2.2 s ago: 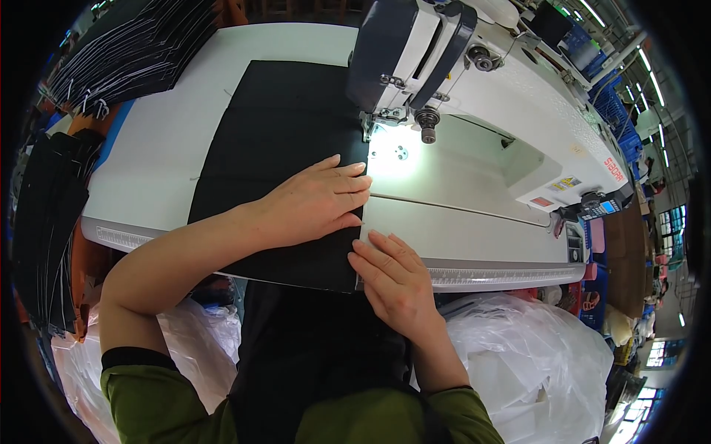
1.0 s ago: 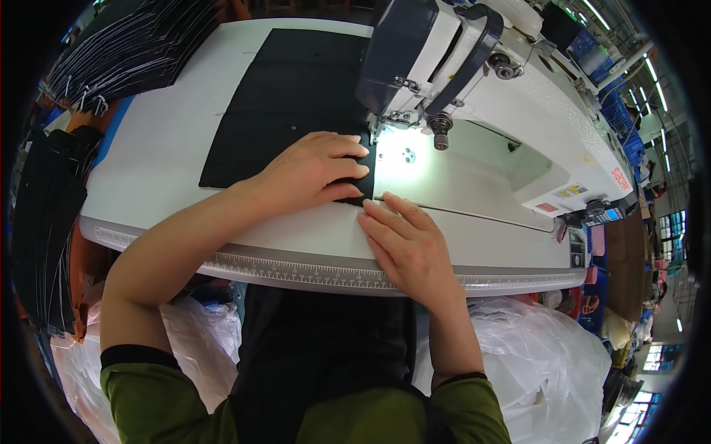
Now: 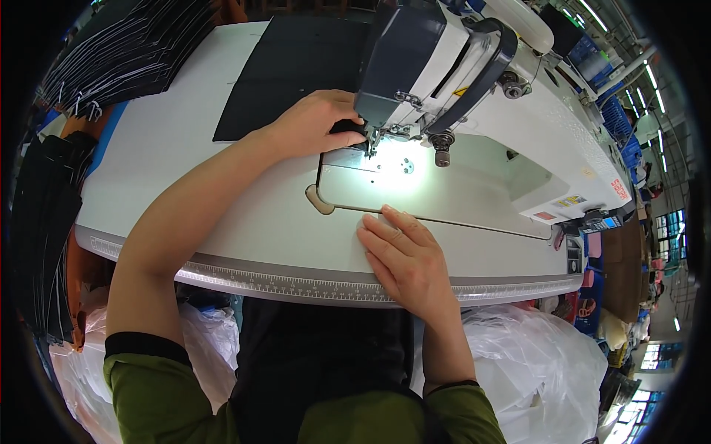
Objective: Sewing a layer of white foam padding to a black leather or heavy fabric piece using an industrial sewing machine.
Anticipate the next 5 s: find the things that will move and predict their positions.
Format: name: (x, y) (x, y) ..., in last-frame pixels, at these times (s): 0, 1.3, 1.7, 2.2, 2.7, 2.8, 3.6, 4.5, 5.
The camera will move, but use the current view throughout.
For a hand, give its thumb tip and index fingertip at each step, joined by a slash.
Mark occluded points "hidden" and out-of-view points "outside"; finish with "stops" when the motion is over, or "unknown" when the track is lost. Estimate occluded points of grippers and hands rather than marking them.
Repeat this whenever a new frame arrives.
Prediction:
black fabric panel: (304, 73) outside (137, 10) (114, 10) stops
black fabric panel: (32, 228) (32, 228) (32, 228) (32, 228) (32, 228) (32, 223) (102, 202) (189, 183) (189, 183)
white foam pad with hole: hidden hidden hidden hidden hidden hidden hidden (164, 385) (143, 371)
right hand: (371, 252)/(364, 231) (406, 268)/(405, 252) (407, 262)/(406, 249) (412, 259)/(411, 245) (422, 251)/(422, 237) (422, 251)/(422, 238) (343, 269)/(328, 248) (305, 186)/(284, 162) (282, 237)/(253, 210)

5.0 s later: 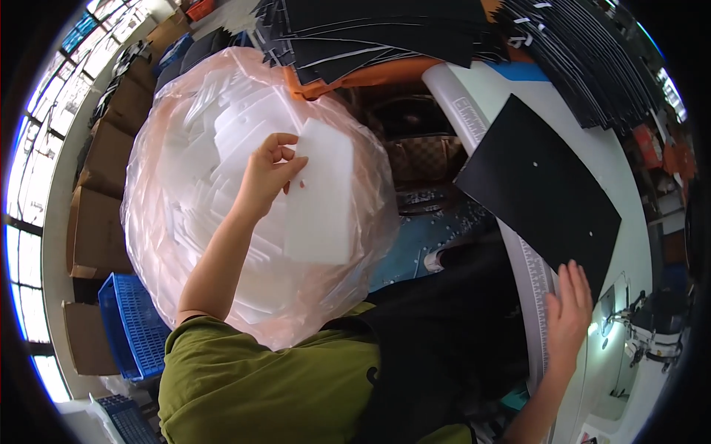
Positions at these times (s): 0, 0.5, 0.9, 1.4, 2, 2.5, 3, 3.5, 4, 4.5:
black fabric panel: (547, 194) (547, 194) (547, 200) (549, 199) (567, 200) (565, 192) (546, 199) (548, 195) stops
white foam pad with hole: (322, 194) (515, 272) (513, 309) (469, 334) (496, 232) (499, 197) (487, 216) (493, 210) (492, 205) (492, 200)
left hand: (302, 166)/(301, 145) (507, 253)/(529, 221) (493, 216)/(522, 198) (495, 206)/(509, 195) (527, 194)/(529, 189) (531, 177)/(537, 177) (526, 150)/(535, 146) (526, 148)/(534, 144) (524, 149)/(534, 146) (528, 144)/(538, 143)
right hand: (548, 297)/(561, 269) (502, 286)/(503, 278) (527, 332)/(532, 324) (498, 343)/(499, 339) (533, 227)/(533, 214) (534, 168)/(546, 156) (530, 191)/(542, 175) (540, 189)/(557, 169) (528, 182)/(545, 161) (532, 181)/(547, 166)

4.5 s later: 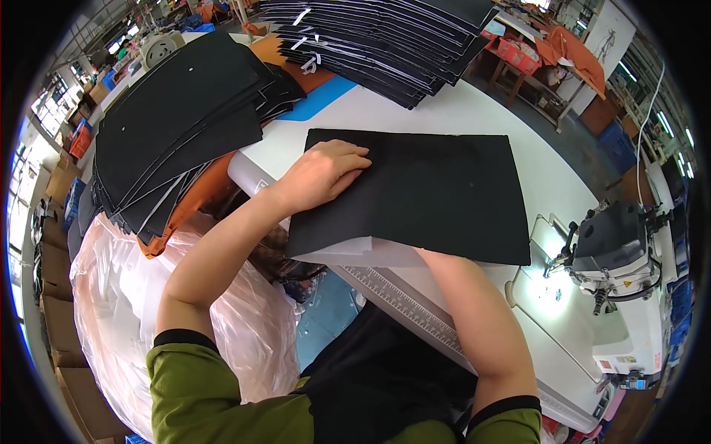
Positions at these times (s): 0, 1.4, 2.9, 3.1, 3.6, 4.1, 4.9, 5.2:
black fabric panel: (413, 194) (478, 340) (525, 337) (528, 334) (527, 335) (530, 337) (542, 338) (544, 337)
left hand: (353, 174)/(364, 164) (475, 314)/(491, 287) (523, 311)/(530, 283) (524, 308)/(529, 280) (522, 310)/(530, 283) (519, 307)/(531, 284) (475, 365)/(487, 359) (471, 367)/(487, 360)
right hand: (381, 203)/(395, 173) (514, 322)/(531, 302) (547, 287)/(540, 273) (555, 290)/(552, 277) (571, 287)/(575, 284) (535, 325)/(546, 315) (497, 372)/(500, 361) (494, 379)/(498, 364)

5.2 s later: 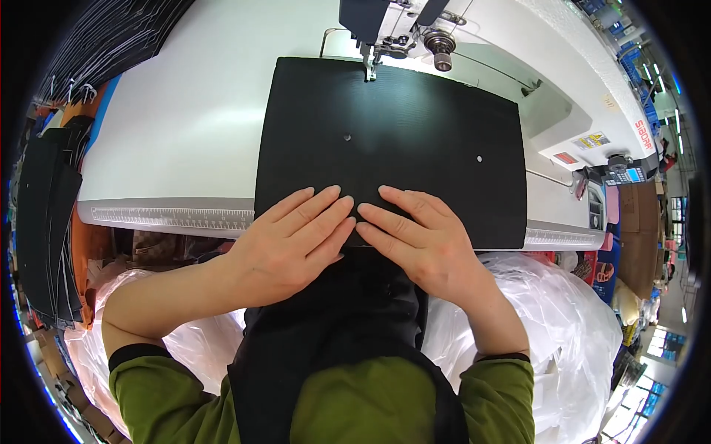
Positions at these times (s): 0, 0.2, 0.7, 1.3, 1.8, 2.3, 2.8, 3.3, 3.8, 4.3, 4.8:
black fabric panel: (396, 153) (399, 147) (401, 117) (400, 86) (399, 64) (398, 43) (401, 36) (402, 41) (328, 152) (314, 171) (318, 167)
left hand: (336, 241)/(346, 224) (326, 238)/(344, 220) (317, 202)/(345, 183) (322, 156)/(348, 138) (329, 122)/(351, 108) (332, 87)/(353, 80) (338, 76)/(352, 73) (352, 51)/(355, 52) (250, 195)/(252, 188) (276, 193)/(266, 183) (361, 169)/(366, 104)
right hand: (384, 241)/(372, 221) (384, 236)/(367, 218) (389, 208)/(366, 184) (390, 162)/(371, 144) (400, 137)/(385, 123) (405, 109)/(390, 98) (406, 103)/(388, 88) (434, 94)/(426, 76) (440, 96)/(441, 83) (411, 113)/(403, 101) (406, 106)/(390, 96)

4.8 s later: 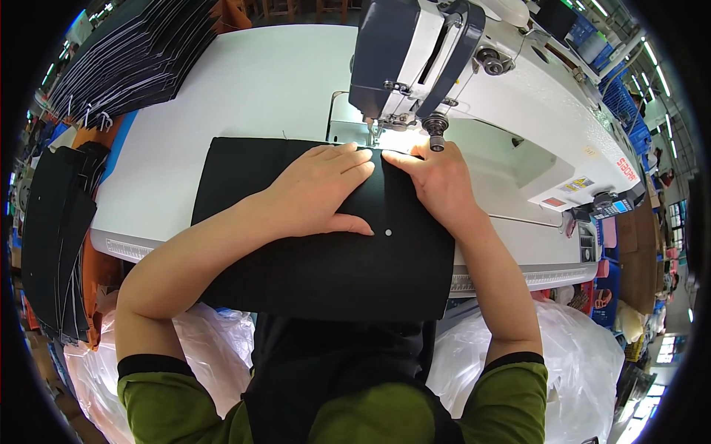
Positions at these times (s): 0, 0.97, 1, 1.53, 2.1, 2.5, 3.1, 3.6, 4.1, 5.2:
black fabric panel: (327, 225) (329, 214) (329, 214) (329, 220) (341, 221) (344, 221) (344, 221) (339, 211) (326, 209) (323, 210)
plain white foam pad: hidden hidden hidden hidden hidden (513, 393) (498, 384) (442, 428) (370, 397) (310, 327)
left hand: (365, 227)/(370, 167) (370, 212)/(366, 157) (370, 211)/(366, 157) (364, 218)/(366, 163) (356, 211)/(367, 157) (256, 116)/(268, 98) (287, 269)/(314, 230) (322, 265)/(328, 256) (324, 266)/(326, 264) (299, 279)/(306, 265)
right hand: (405, 166)/(390, 157) (425, 150)/(428, 141) (426, 148)/(430, 140) (428, 135)/(433, 133) (395, 220)/(396, 197) (462, 331)/(478, 314) (527, 358)/(532, 352) (470, 421)/(468, 417) (397, 378)/(390, 377) (367, 280)/(359, 256)

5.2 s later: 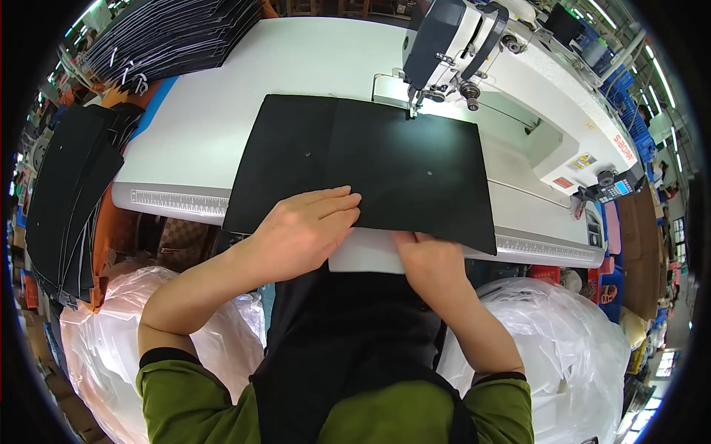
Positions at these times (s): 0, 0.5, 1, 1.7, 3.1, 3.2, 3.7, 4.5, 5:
white foam pad with hole: hidden hidden hidden (174, 365) (448, 265) (451, 276) (470, 291) (417, 300) (414, 279)
left hand: (342, 227)/(350, 213) (338, 226)/(347, 209) (332, 237)/(345, 214) (149, 364)/(144, 362) (392, 311)/(406, 302) (402, 297)/(411, 283) (436, 309)/(449, 294) (382, 232)/(390, 228) (389, 234)/(388, 232)
right hand: (402, 238)/(396, 213) (395, 198)/(403, 172) (387, 230)/(383, 210) (432, 230)/(435, 217) (432, 311)/(433, 290) (451, 311)/(449, 298) (479, 308)/(490, 289) (433, 300)/(436, 283) (443, 305)/(447, 292)

